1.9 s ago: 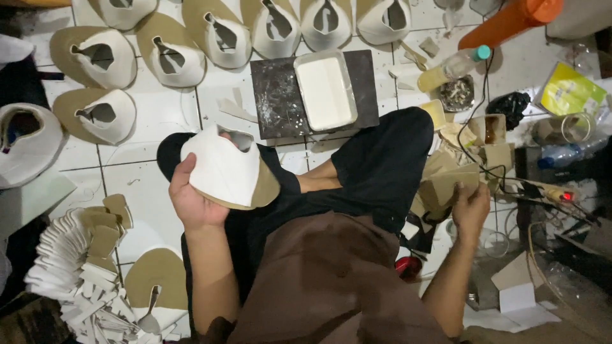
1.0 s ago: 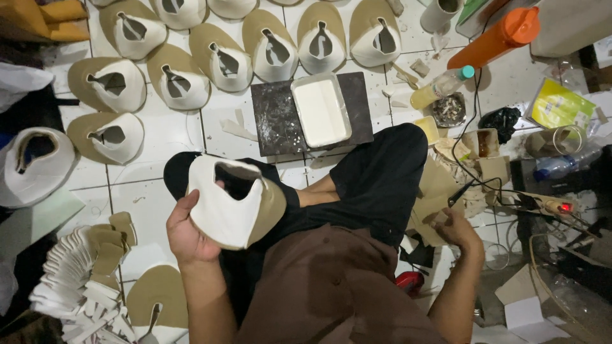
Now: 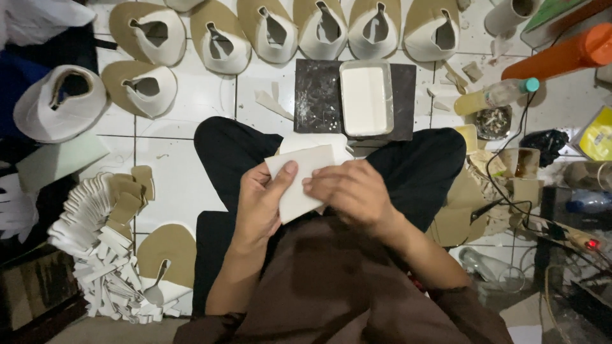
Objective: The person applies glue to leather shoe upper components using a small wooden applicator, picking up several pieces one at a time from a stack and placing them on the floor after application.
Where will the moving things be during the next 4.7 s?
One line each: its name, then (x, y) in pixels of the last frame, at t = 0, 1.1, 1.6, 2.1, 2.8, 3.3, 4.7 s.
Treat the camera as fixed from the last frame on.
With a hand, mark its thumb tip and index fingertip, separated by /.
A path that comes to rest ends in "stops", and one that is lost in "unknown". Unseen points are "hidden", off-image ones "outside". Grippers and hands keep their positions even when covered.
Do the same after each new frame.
white and tan shoe upper: (314, 143) (314, 143) (314, 143) (298, 165) (263, 163) (246, 120) (294, 99)
tan foam glue applicator piece: (300, 180) (302, 171) (317, 178) (340, 170) (395, 100) (370, 86) (396, 92)
left hand: (295, 164)/(298, 164) (301, 158)/(293, 158) (303, 166)/(318, 161) (270, 151)/(274, 144) (229, 168)/(240, 152) (234, 142)/(246, 117) (308, 113)/(308, 94)
right hand: (316, 202)/(304, 196) (319, 194)/(308, 184) (316, 188)/(314, 163) (341, 175)/(344, 164) (386, 105)/(396, 92) (375, 90)/(370, 76) (384, 98)/(394, 90)

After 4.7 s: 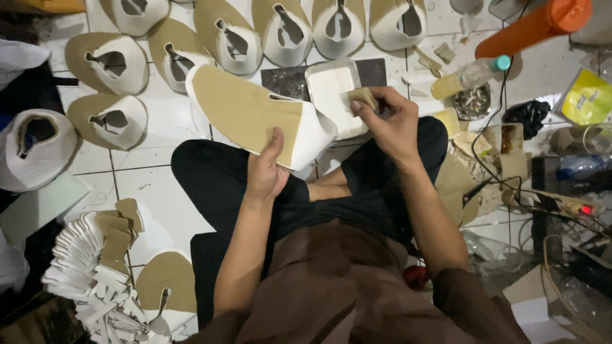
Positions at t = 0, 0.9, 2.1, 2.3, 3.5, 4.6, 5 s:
white and tan shoe upper: (260, 117) (267, 121) (254, 145) (251, 143) (266, 123) (264, 136) (262, 140)
tan foam glue applicator piece: (361, 97) (304, 164) (333, 88) (333, 90) (299, 167) (320, 155) (333, 152)
left hand: (275, 130)/(274, 110) (277, 126)/(289, 115) (252, 155)/(250, 134) (256, 154)/(258, 133) (278, 131)/(278, 115) (262, 138)/(275, 120) (269, 142)/(286, 124)
right hand: (350, 104)/(359, 95) (306, 166)/(309, 162) (337, 92)/(336, 84) (334, 94)/(336, 88) (302, 170)/(303, 171) (317, 159)/(320, 159) (329, 154)/(329, 147)

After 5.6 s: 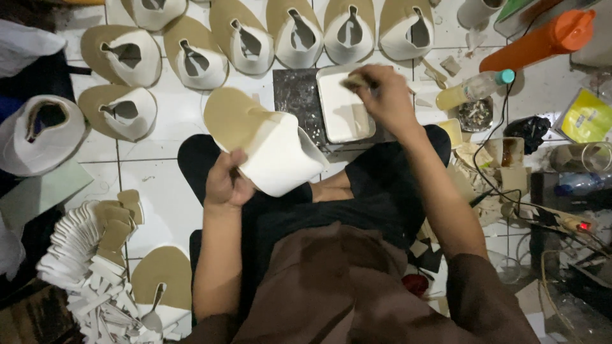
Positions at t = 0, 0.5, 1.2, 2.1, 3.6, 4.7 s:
white and tan shoe upper: (265, 141) (270, 144) (283, 125) (285, 130) (285, 134) (249, 132)
tan foam glue applicator piece: (355, 83) (344, 91) (356, 132) (342, 132) (352, 131) (344, 96)
left hand: (242, 152)/(248, 122) (272, 153)/(268, 129) (288, 155)/(296, 128) (309, 166)/(308, 134) (319, 154)/(323, 145) (231, 151)/(228, 116)
right hand: (358, 87)/(355, 75) (344, 94)/(347, 90) (354, 136)/(350, 128) (336, 136)/(344, 130) (348, 131)/(350, 126) (346, 101)/(348, 96)

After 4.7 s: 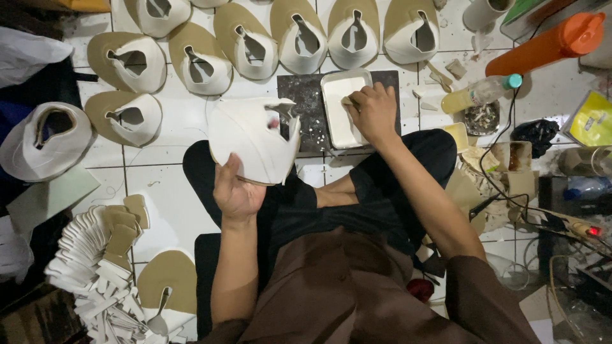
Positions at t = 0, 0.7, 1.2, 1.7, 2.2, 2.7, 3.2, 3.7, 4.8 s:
white and tan shoe upper: (253, 140) (297, 138) (304, 142) (305, 142) (322, 157) (315, 160) (302, 155) (278, 168) (311, 180)
tan foam glue applicator piece: (348, 100) (386, 99) (330, 162) (347, 141) (351, 121) (330, 149) (356, 131) (351, 97) (332, 139)
left hand: (235, 158)/(231, 123) (275, 134)/(292, 108) (281, 135)/(313, 109) (267, 128)/(306, 98) (292, 149)/(324, 125) (305, 153)/(323, 134) (270, 142)/(303, 122) (262, 164)/(269, 144) (331, 150)/(350, 166)
right hand: (350, 105)/(352, 100) (374, 108)/(388, 102) (334, 163)/(336, 166) (352, 147)/(356, 144) (347, 121)/(347, 113) (327, 150)/(332, 143) (358, 131)/(359, 132) (351, 102)/(353, 96) (338, 136)/(330, 130)

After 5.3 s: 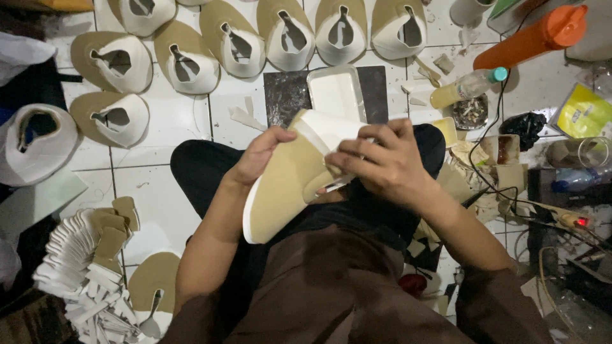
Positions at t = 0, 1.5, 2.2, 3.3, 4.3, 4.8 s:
white and tan shoe upper: (295, 174) (310, 156) stops
tan foam glue applicator piece: (335, 167) (350, 133) (346, 151) (349, 147) (317, 170) (323, 167)
left hand: (283, 147)/(294, 137) (287, 149)/(300, 132) (295, 157)/(303, 139) (307, 173)/(312, 153) (312, 178)/(313, 150) (319, 190)/(318, 160)
right hand: (337, 162)/(337, 159) (346, 134)/(348, 127) (347, 152)/(345, 147) (348, 149)/(346, 146) (323, 166)/(313, 166) (329, 166)/(323, 166)

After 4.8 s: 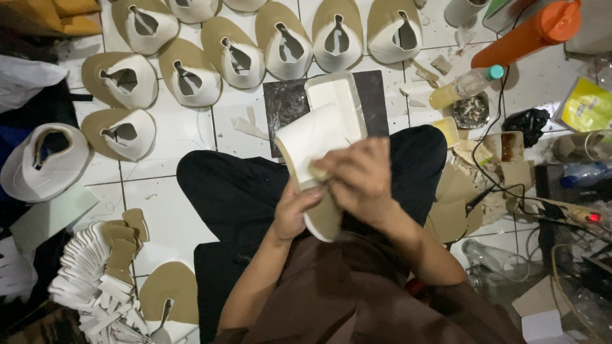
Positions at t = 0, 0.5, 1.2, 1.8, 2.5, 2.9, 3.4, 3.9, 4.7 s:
white and tan shoe upper: (311, 164) (308, 173) (312, 167) (312, 170) (294, 163) (302, 167) (305, 168) (322, 180) (317, 175)
tan foam glue applicator piece: (318, 171) (350, 165) (337, 153) (336, 163) (321, 179) (351, 129) (342, 155) (336, 142) (351, 147)
left hand: (318, 194)/(317, 165) (279, 162)/(311, 146) (294, 161)/(329, 150) (292, 164)/(321, 147) (290, 153)/(300, 133) (291, 163)/(302, 140) (257, 146)/(287, 129) (285, 168)/(309, 151) (279, 169)/(308, 148)
right hand: (324, 170)/(318, 170) (356, 164)/(350, 161) (340, 160)/(337, 161) (342, 163)/(334, 155) (323, 188)/(327, 180) (344, 127)/(350, 132) (332, 159)/(332, 150) (341, 144)/(342, 141) (363, 143)/(350, 141)

